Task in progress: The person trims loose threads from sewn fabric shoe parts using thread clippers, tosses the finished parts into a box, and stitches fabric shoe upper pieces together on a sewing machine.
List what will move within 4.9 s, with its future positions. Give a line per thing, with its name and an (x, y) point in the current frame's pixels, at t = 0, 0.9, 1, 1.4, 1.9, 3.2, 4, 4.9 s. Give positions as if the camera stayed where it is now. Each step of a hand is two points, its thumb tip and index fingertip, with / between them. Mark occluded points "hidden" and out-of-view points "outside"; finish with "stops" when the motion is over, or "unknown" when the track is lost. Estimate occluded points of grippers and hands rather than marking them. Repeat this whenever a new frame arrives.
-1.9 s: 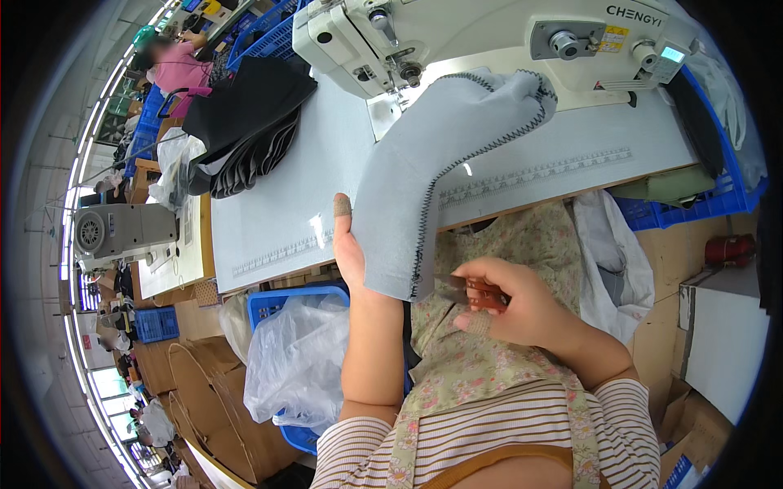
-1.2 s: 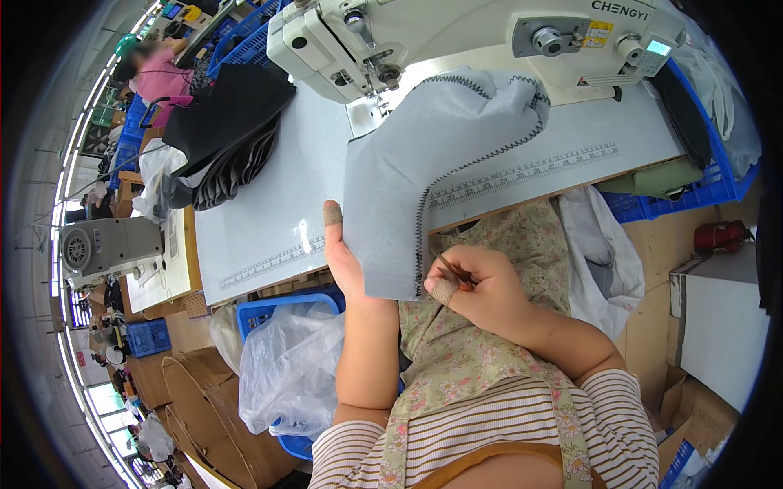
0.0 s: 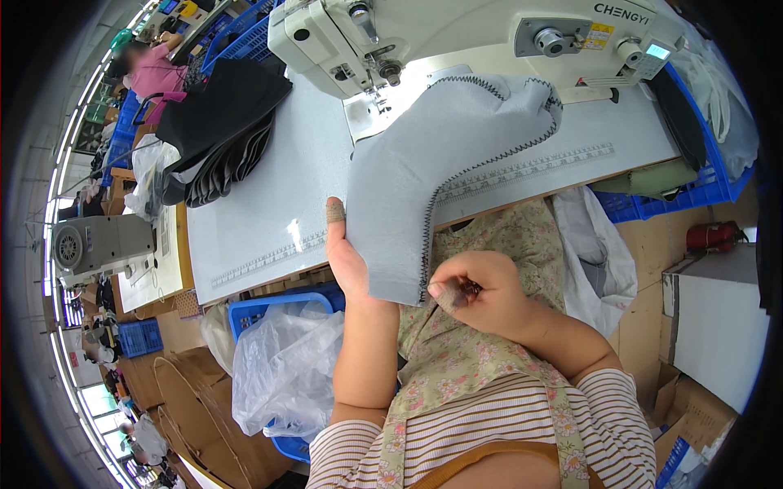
orange thread clippers: (466, 289) (466, 289) (467, 311) (468, 335) (462, 321) (469, 279) (459, 254) (481, 272)
right hand: (432, 298)/(437, 279) (435, 296)/(443, 284) (435, 308)/(448, 301) (447, 312)/(443, 298) (435, 353)/(433, 342) (446, 296)/(456, 294) (433, 279)/(446, 274) (451, 286)/(460, 285)

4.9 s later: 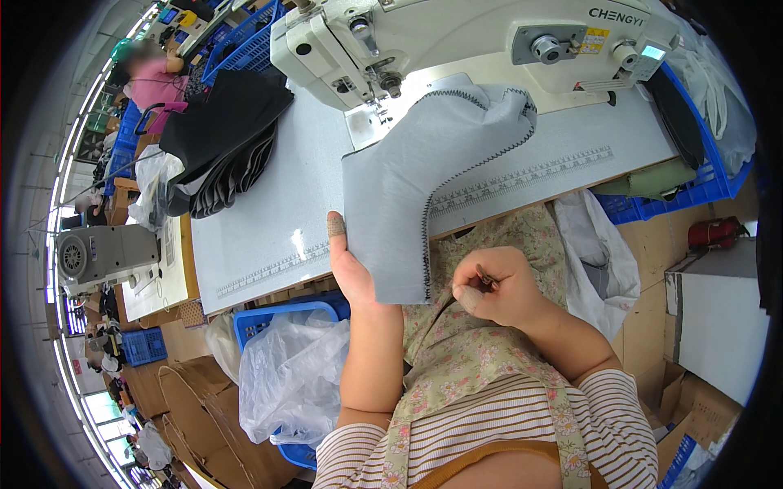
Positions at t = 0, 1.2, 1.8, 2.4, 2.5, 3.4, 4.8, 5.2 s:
gray sewn fabric bootie with zigzag seam: (406, 169) (373, 151) (369, 149) (369, 151) (369, 151) (357, 165) hidden hidden
orange thread clippers: (483, 279) (462, 301) (445, 302) (440, 296) (440, 296) (486, 246) (479, 142) (474, 150)
black fabric shoe upper piece: (225, 117) (225, 117) (225, 117) (225, 117) (225, 117) (225, 117) (214, 122) (169, 131)
left hand: (332, 218)/(367, 192) (316, 220)/(350, 195) (315, 223)/(349, 199) (312, 227)/(346, 200) (312, 227)/(346, 200) (302, 228)/(337, 193) (253, 130)/(249, 118) (151, 144)/(149, 148)
right hand: (455, 293)/(463, 292) (444, 327)/(446, 289) (430, 325)/(427, 292) (425, 316)/(423, 290) (425, 316)/(423, 289) (477, 271)/(478, 228) (488, 162)/(487, 151) (477, 165)/(476, 152)

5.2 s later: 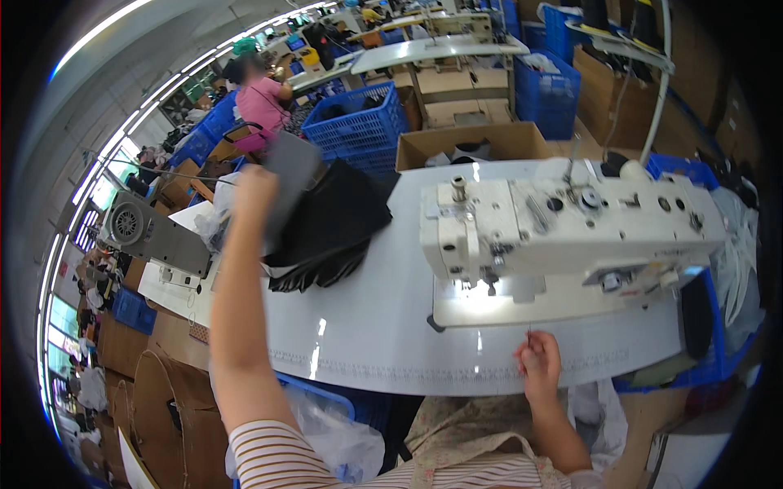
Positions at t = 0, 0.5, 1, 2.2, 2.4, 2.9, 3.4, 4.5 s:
orange thread clippers: (531, 346) (549, 347) (609, 319) (621, 322) stops
black fabric shoe upper piece: (286, 181) (363, 250) (406, 339) (380, 328) (380, 328) (380, 328) (380, 328) (401, 332)
left hand: (264, 180)/(260, 182) (306, 294)/(330, 274) (430, 369)/(434, 355) (455, 279)/(452, 279) (454, 288)/(452, 287) (470, 289)/(468, 289) (466, 295)/(463, 294) (431, 373)/(448, 336)
right hand: (527, 350)/(529, 335) (549, 349)/(549, 331) (611, 334)/(613, 313) (431, 332)/(456, 281) (412, 292)/(473, 257) (451, 305)/(460, 288) (476, 301)/(473, 296) (710, 308)/(708, 309)

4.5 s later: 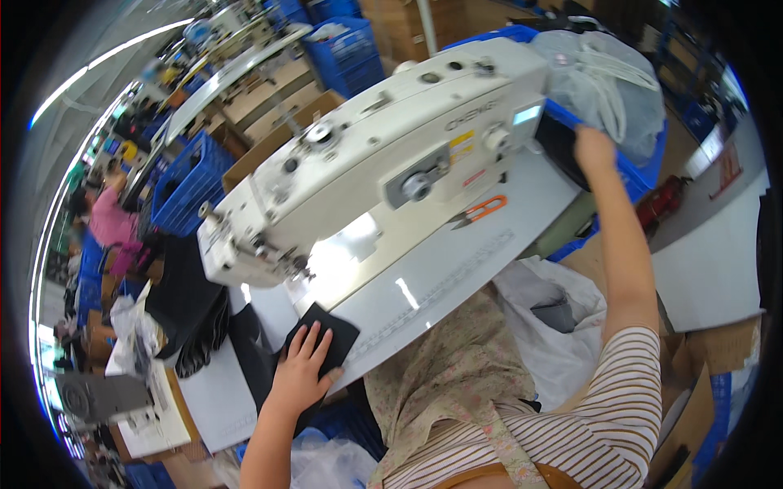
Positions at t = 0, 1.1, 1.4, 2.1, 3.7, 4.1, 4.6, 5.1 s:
black fabric shoe upper piece: (279, 358) (313, 373) (315, 370) hidden (317, 359) (319, 361) stops
black fabric sole piece: (563, 149) (400, 258) (402, 258) (404, 261) (399, 248) (399, 248) (399, 248) (422, 247)
left hand: (338, 372)/(327, 333) (332, 322)/(318, 291) (333, 321)/(321, 288) unknown
right hand: (583, 135)/(582, 137) (357, 289)/(350, 274) (350, 289)/(342, 275) (350, 290)/(339, 278) (482, 196)/(484, 177) (483, 201)/(484, 183) (478, 197)/(480, 180) (356, 278)/(346, 272)

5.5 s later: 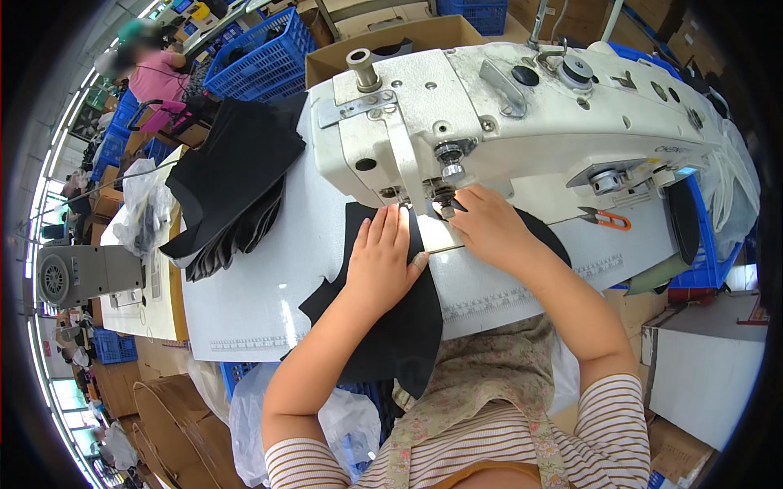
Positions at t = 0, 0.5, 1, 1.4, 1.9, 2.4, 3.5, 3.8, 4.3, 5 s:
black fabric shoe upper piece: (391, 324) (369, 303) (348, 277) (339, 265) (334, 254) (332, 243) (330, 238) stops
black fabric sole piece: (529, 232) (478, 288) (458, 288) (453, 278) (451, 266) (447, 257) (442, 240) (438, 234) (437, 228) (453, 205)
left hand: (424, 255)/(403, 213) (428, 271)/(405, 220) (420, 282)/(411, 230) (414, 273)/(411, 226) (412, 268)/(409, 224) (410, 260)/(409, 220) (388, 258)/(404, 224) (389, 252)/(402, 216) (389, 244)/(398, 208) (385, 281)/(392, 260)
right hand: (459, 226)/(448, 212) (455, 242)/(443, 226) (445, 256)/(440, 235) (445, 253)/(437, 230) (440, 239)/(429, 219) (439, 234)/(434, 222) (448, 234)/(438, 211) (447, 226)/(439, 205) (444, 211)/(451, 210) (459, 244)/(449, 220)

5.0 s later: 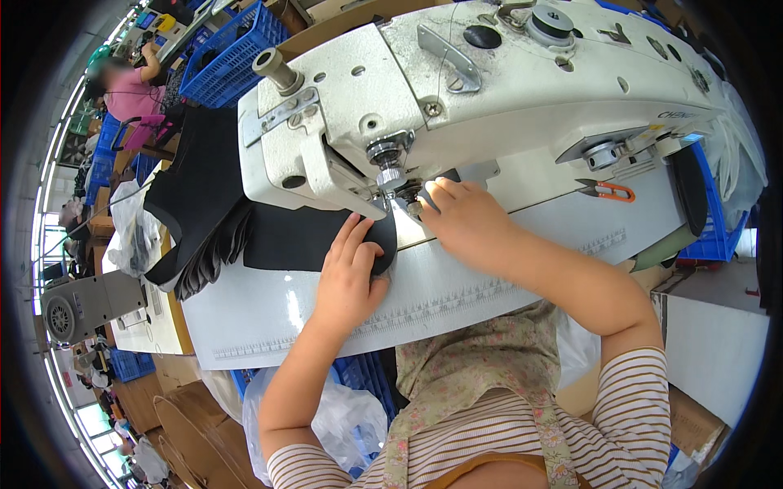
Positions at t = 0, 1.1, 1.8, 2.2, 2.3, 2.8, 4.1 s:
black fabric shoe upper piece: (306, 235) (302, 229) (300, 225) (300, 224) (301, 224) (304, 219) (290, 213)
black fabric sole piece: (438, 186) (425, 206) (415, 200) (413, 197) (414, 198) (426, 180) hidden
left hand: (370, 276)/(374, 255) (379, 259)/(384, 254) (379, 243)/(380, 237) (378, 238)/(382, 227) (379, 236)/(382, 224) (382, 233)/(381, 230) (362, 229)/(360, 221)
right hand: (445, 230)/(432, 205) (446, 217)/(437, 210) (436, 208)/(438, 206) (436, 208)/(435, 205) (433, 209)/(433, 206) (423, 212)/(421, 205) (436, 189)/(434, 180)

